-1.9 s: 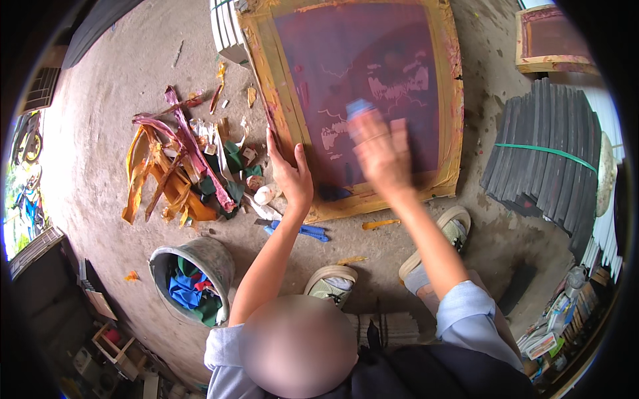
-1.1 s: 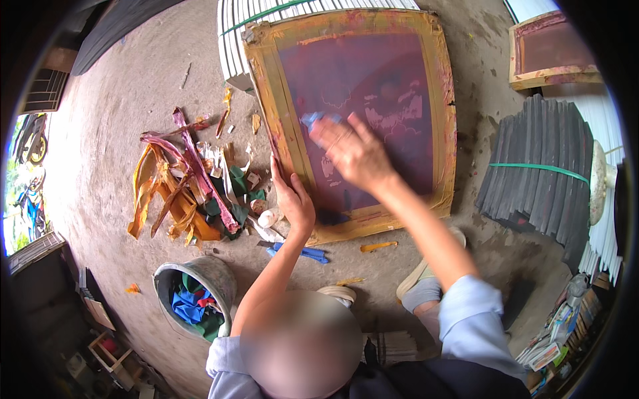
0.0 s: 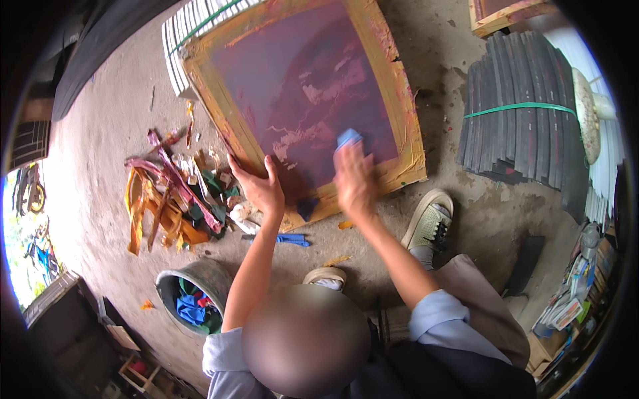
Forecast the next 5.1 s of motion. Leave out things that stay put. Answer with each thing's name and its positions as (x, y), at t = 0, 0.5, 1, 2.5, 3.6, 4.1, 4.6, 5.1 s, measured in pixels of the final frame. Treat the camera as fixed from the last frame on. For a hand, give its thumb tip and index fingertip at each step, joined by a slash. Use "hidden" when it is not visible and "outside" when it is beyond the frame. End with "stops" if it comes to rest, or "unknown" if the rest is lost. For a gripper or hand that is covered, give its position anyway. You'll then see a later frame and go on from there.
wooden screen-printing frame with purple mesh: (308, 102) (306, 97) (305, 97) (304, 102) (310, 99) (308, 100) (321, 97) (308, 103)
small light blue cloth: (348, 139) (360, 165) (383, 103) (315, 134) (266, 143) (266, 123) (394, 129) (380, 154)
left hand: (268, 156)/(226, 157) (267, 157)/(223, 158) (270, 155)/(227, 155) (270, 163)/(230, 156) (259, 167)/(238, 153) (257, 162)/(235, 150) (326, 211)/(331, 201) (304, 213)/(304, 207)
right hand: (339, 179)/(339, 156) (356, 186)/(360, 163) (368, 136)/(374, 110) (323, 168)/(312, 145) (276, 164)/(259, 144) (280, 156)/(263, 134) (396, 134)/(383, 123) (394, 151)/(373, 146)

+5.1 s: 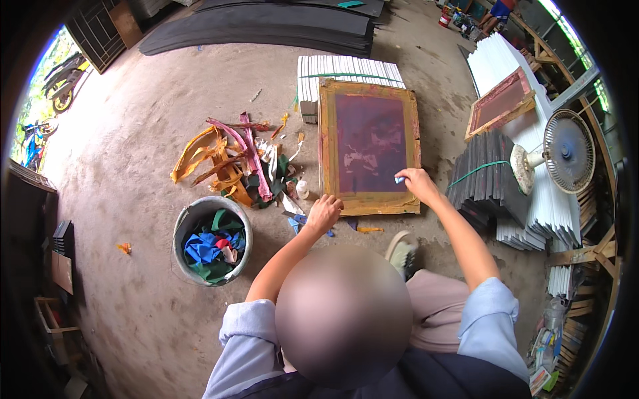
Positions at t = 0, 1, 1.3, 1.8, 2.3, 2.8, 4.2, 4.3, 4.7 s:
wooden screen-printing frame with purple mesh: (370, 145) (359, 150) (350, 147) (362, 152) (383, 146) (387, 145) (398, 176) (402, 178) (397, 171)
small light blue cloth: (400, 179) (412, 177) (375, 174) (383, 150) (383, 100) (377, 77) (428, 115) (420, 115) (456, 119)
left hand: (338, 212)/(339, 208) (308, 182)/(311, 170) (299, 137)/(292, 139) (311, 135)/(308, 147) (314, 137)/(319, 141) (324, 148)/(324, 145) (306, 83)/(342, 102) (308, 85)/(344, 103) (309, 77)/(344, 96)
right hand: (408, 178)/(398, 174) (396, 192)/(408, 174) (363, 195)/(374, 176) (365, 172)/(376, 152) (362, 126)/(376, 105) (377, 82)/(376, 65) (422, 138)/(418, 114) (417, 139)/(413, 115) (455, 137)/(452, 120)

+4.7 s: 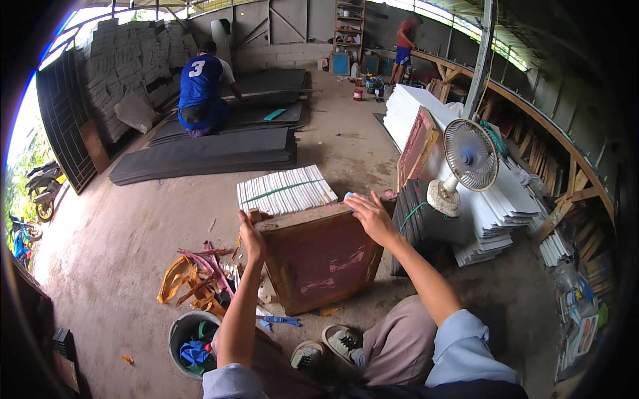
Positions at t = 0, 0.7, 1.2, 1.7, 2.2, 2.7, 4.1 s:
small light blue cloth: (350, 199) (365, 197) (378, 189) (385, 189) (389, 190) (280, 208) (296, 215)
left hand: (234, 211)/(264, 216) (235, 211)/(263, 217) (234, 210)/(262, 216) (235, 211)/(264, 215) (238, 207)/(267, 212) (243, 206)/(262, 203) (247, 202)/(263, 206)
right hand: (356, 212)/(347, 201) (374, 203)/(368, 195) (395, 192)/(389, 186) (385, 205)/(384, 194) (391, 192)/(391, 188) (279, 215)/(276, 208) (289, 226)/(284, 220)

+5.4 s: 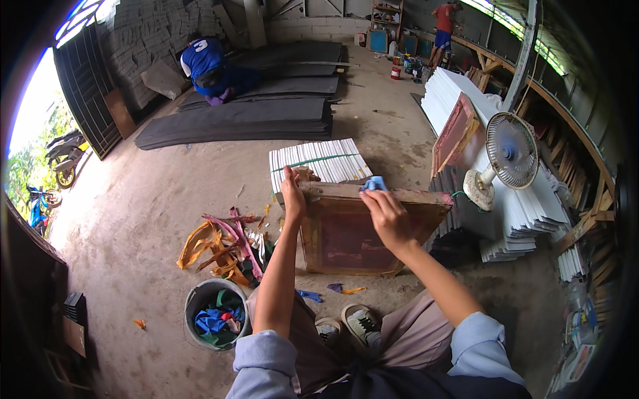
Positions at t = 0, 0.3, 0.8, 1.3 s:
wooden screen-printing frame with purple mesh: (361, 233) (364, 229) (364, 221) (358, 192)
small light blue cloth: (374, 186) (391, 210) (335, 280) (335, 280)
left hand: (282, 167)/(308, 170) (281, 159)/(308, 166) (283, 156)/(308, 166) (294, 136)/(315, 152)
right hand: (371, 205)/(364, 194) (394, 221)/(390, 217) (374, 177)/(378, 175) (362, 153)/(376, 159)

